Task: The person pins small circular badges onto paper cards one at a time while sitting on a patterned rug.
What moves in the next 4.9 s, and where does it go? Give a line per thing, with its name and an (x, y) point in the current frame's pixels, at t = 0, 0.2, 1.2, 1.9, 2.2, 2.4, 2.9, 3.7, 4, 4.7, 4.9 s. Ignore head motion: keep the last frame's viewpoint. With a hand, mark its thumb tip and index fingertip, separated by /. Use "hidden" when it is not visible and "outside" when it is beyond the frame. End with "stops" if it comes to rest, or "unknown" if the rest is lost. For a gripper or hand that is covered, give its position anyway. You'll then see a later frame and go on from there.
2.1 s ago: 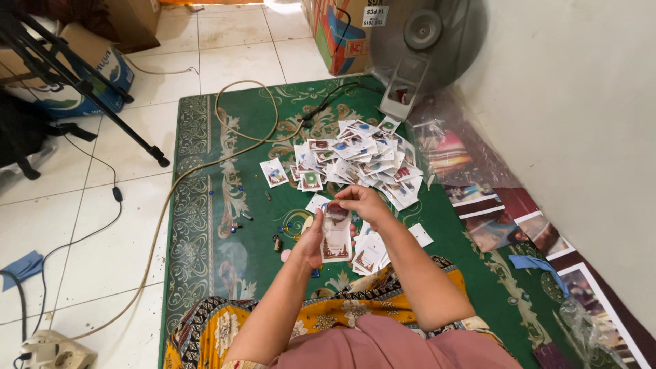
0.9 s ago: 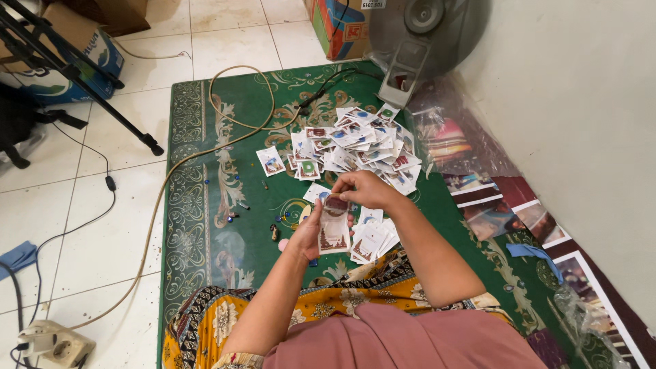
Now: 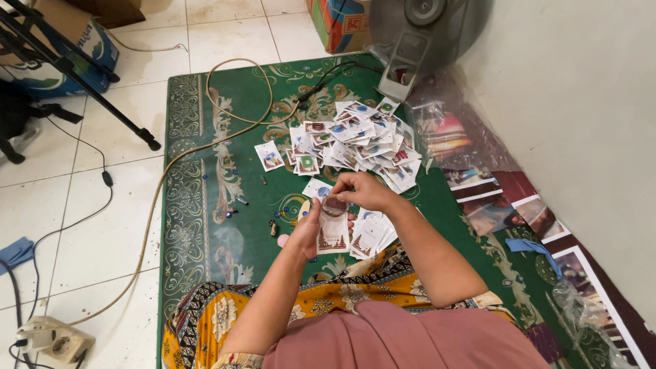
white printed card in clear sleeve: (333, 229) (332, 229) (333, 230) (332, 232) (333, 232) (332, 230) (332, 231) (331, 222) (363, 193) (370, 185) (370, 185)
round brown badge: (334, 205) (331, 202) (332, 219) (333, 226) (333, 230) (332, 230) (332, 233) (331, 226) (360, 194) (368, 185) (368, 185)
left hand: (316, 196)/(345, 207) (315, 195)/(346, 207) (316, 201)/(345, 208) (314, 206)/(339, 203) (313, 204)/(339, 211) (307, 201)/(338, 211) (330, 207)/(330, 210) (307, 211)/(319, 213) (299, 227)/(306, 226) (314, 269)/(315, 279) (308, 274)/(310, 284)
right hand: (339, 199)/(332, 193) (333, 214)/(327, 197) (336, 212)/(337, 205) (333, 215)/(331, 211) (335, 221)/(331, 218) (333, 222)/(328, 212) (331, 212)/(340, 210) (336, 218)/(334, 216) (368, 187)/(367, 191) (309, 222)/(308, 219) (301, 247)/(296, 236)

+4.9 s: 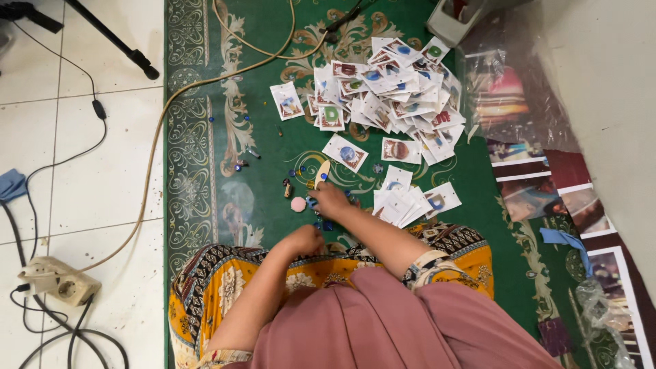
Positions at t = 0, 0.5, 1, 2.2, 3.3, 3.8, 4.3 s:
blue square badge: (313, 203) (329, 183) (338, 186) (346, 193) (404, 176) (401, 179) (360, 201)
white printed card in clear sleeve: hidden hidden hidden hidden (389, 211) (369, 189) (345, 211)
left hand: (321, 240)/(321, 250) (327, 201)/(327, 195) (328, 191)/(327, 187) (340, 208)/(337, 187) (386, 218)/(368, 199) (366, 199)/(362, 191) (317, 190)/(360, 191)
right hand: (315, 209)/(310, 196) (332, 190)/(333, 178) (336, 194)/(346, 170) (356, 195)/(349, 182) (401, 183)/(401, 162) (399, 185)/(399, 166) (359, 207)/(355, 188)

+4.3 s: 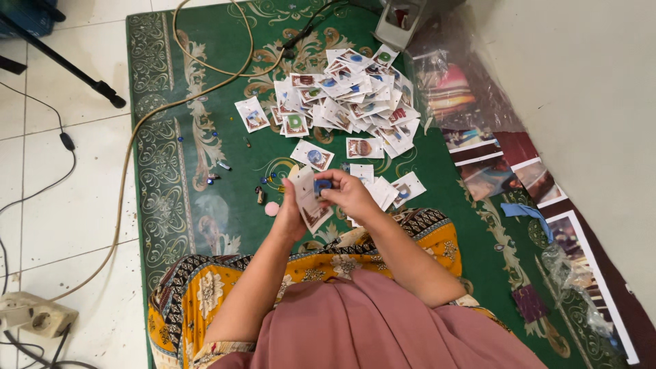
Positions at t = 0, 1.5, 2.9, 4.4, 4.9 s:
white printed card in clear sleeve: (311, 199) (305, 214) (306, 218) (301, 217) (300, 219)
left hand: (280, 181)/(324, 180) (286, 183)/(324, 194) (295, 186)/(327, 198) (305, 194)/(306, 192) (301, 195)/(303, 193)
right hand: (322, 193)/(316, 175) (305, 185)/(313, 187) (315, 197)/(322, 192) (313, 191)/(316, 192) (315, 203)/(319, 204)

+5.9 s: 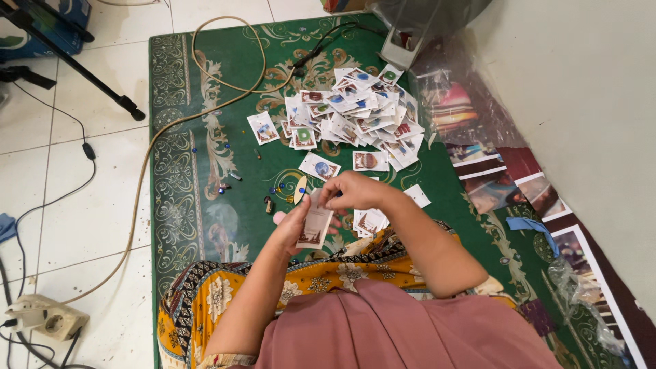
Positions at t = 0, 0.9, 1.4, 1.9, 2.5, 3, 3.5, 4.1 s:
blue square badge: hidden hidden hidden (331, 177) (324, 170) (322, 188) (319, 202) (317, 216)
white printed card in clear sleeve: (315, 223) (320, 211) (316, 215) (312, 211) (320, 209) (318, 211) (319, 211) (317, 218)
left hand: (309, 200)/(330, 204) (323, 194)/(339, 192) (313, 187)/(331, 203) (304, 191)/(323, 197) (304, 188)/(336, 194) (302, 192)/(330, 193) (298, 191)/(332, 194) (298, 193)/(332, 198)
right hand: (330, 210)/(326, 208) (331, 207)/(324, 207) (324, 209)/(320, 207) (334, 172)/(323, 170) (323, 176)/(319, 157) (325, 191)/(313, 183) (316, 190)/(316, 192) (316, 211)/(321, 205)

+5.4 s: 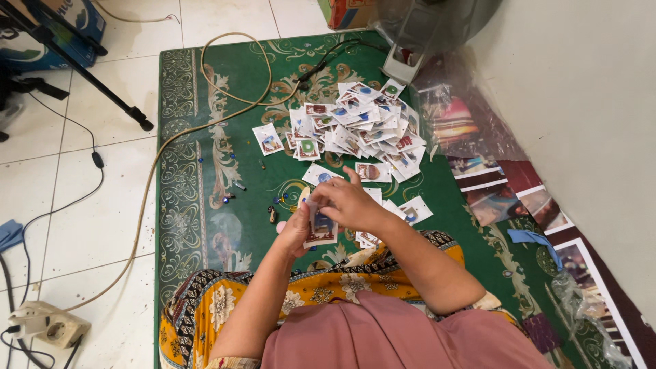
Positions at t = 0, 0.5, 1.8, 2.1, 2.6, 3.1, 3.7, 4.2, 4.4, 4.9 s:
white printed card in clear sleeve: (322, 221) (328, 216) (318, 220) (318, 221) (316, 221) (317, 212) (325, 204) (326, 208) (327, 209) (323, 215)
left hand: (306, 194)/(336, 191) (318, 199)/(333, 207) (309, 206)/(328, 205) (307, 204)/(328, 207) (305, 206)/(327, 207) (297, 189)/(327, 198) (318, 187)/(318, 191) (315, 188)/(314, 196) (314, 190)/(316, 198) (306, 198)/(311, 202)
right hand: (320, 211)/(314, 202) (330, 199)/(340, 178) (331, 211)/(324, 207) (327, 221)/(324, 216) (322, 223)/(322, 212) (317, 203)/(315, 182) (322, 190)/(327, 187) (325, 189)/(330, 188) (329, 186)/(330, 188) (323, 213)/(322, 206)

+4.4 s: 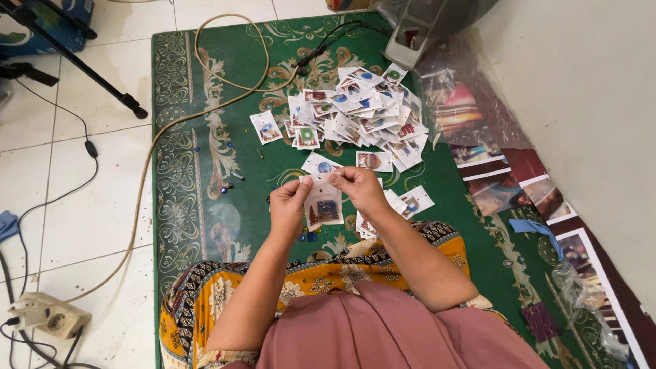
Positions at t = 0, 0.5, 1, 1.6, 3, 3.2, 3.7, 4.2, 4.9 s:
blue square badge: (327, 208) (322, 214) (320, 215) (352, 167) (364, 140) stops
white printed card in clear sleeve: (324, 201) (320, 206) (316, 208) (352, 160) (364, 137) stops
dark red ring badge: hidden hidden hidden (323, 212) (320, 204) (320, 210) (317, 207) (309, 210) (314, 212)
left hand: (310, 181)/(313, 189) (302, 188)/(308, 193) (286, 182)/(328, 190) (274, 197)/(296, 195) (285, 211)/(291, 207) (306, 215)/(307, 196) (303, 213)/(304, 206) (302, 213)/(303, 206) (300, 212)/(299, 206)
right hand: (326, 176)/(327, 179) (320, 205)/(319, 196) (317, 200)/(323, 190) (350, 173)/(363, 154) (323, 204)/(318, 199) (329, 206)/(317, 203) (326, 208)/(320, 199) (316, 218)/(315, 203) (322, 209)/(318, 202)

